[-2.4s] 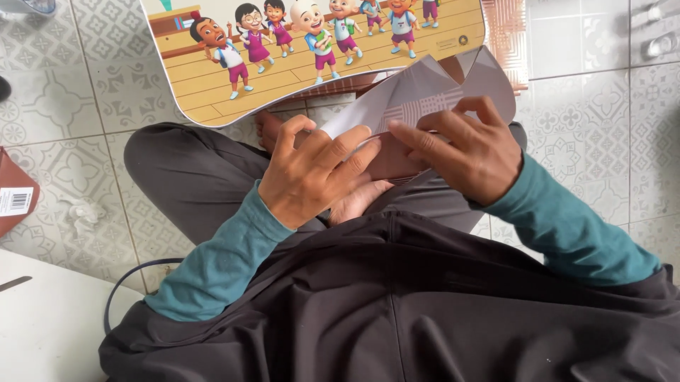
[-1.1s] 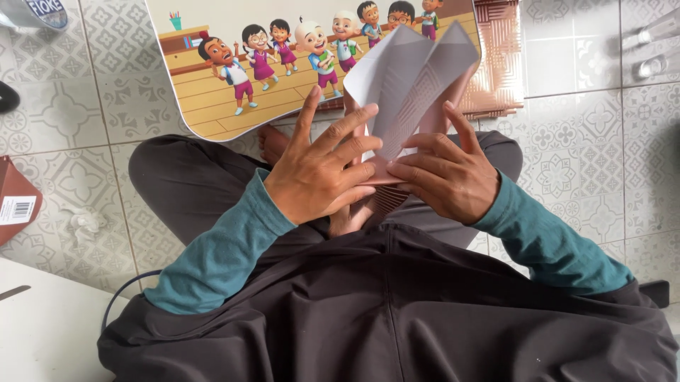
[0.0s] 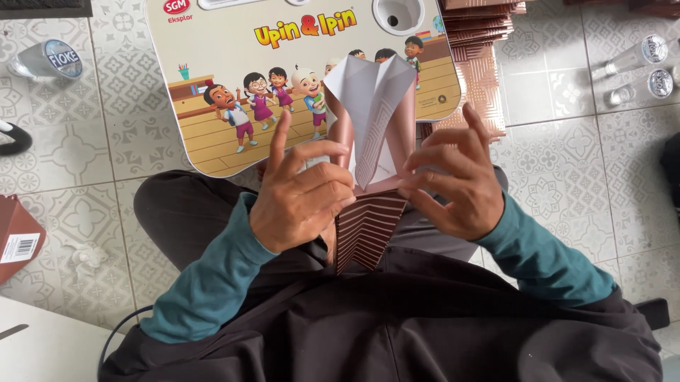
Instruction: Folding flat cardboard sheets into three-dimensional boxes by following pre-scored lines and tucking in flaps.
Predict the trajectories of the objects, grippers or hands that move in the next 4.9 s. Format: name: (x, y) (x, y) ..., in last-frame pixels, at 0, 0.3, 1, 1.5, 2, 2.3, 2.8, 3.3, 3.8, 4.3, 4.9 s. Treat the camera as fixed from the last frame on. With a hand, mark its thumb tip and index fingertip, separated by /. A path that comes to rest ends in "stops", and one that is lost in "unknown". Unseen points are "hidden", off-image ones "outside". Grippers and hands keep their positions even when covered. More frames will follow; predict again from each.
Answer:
copper patterned cardboard box: (370, 159) (384, 156) (373, 162) (381, 168) (382, 172) (373, 186) (380, 211) (380, 217) (381, 217) (403, 164) (399, 171)
left hand: (354, 188)/(350, 194) (368, 169)/(374, 161) (379, 210)/(373, 184) (385, 201)/(372, 191) (363, 210)/(366, 199) (340, 175)/(350, 148) (347, 185)/(366, 175) (355, 184)/(371, 185) (352, 178)/(365, 180) (430, 294)/(429, 214) (377, 223)/(373, 239)
right hand: (401, 186)/(408, 188) (395, 182)/(398, 184) (401, 187)/(396, 175) (390, 196)/(388, 188) (409, 192)/(407, 197) (396, 220)/(396, 217) (396, 181)/(396, 161) (399, 171)/(399, 169) (409, 168)/(408, 175) (459, 145)/(458, 142) (413, 238)/(400, 236)

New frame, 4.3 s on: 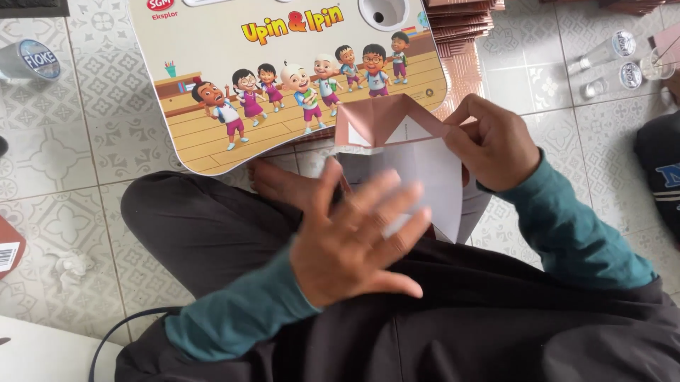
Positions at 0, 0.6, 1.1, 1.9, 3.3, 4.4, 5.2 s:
copper patterned cardboard box: (398, 159) (395, 167) (383, 164) (380, 155) (376, 170) (369, 202) (373, 194)
left hand: (432, 288)/(429, 209) (375, 219)/(372, 235) (371, 201)/(379, 191) (374, 212)/(377, 189) (365, 174)/(377, 154) (398, 197)/(387, 175) (381, 179)/(381, 183)
right hand: (454, 139)/(452, 136) (410, 232)/(398, 231) (428, 218)/(395, 197) (392, 220)/(390, 181) (404, 176)/(407, 188) (399, 176)/(398, 169) (394, 175)/(391, 175)

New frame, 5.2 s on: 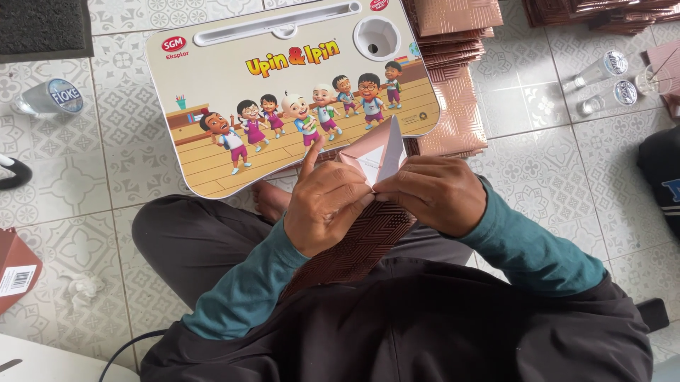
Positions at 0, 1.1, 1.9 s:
copper patterned cardboard box: (367, 207) (371, 211) (376, 231)
left hand: (373, 193)/(373, 197) (344, 186)/(361, 176) (351, 194)/(361, 183)
right hand: (385, 189)/(382, 189) (378, 267)/(369, 229) (395, 191)/(397, 181)

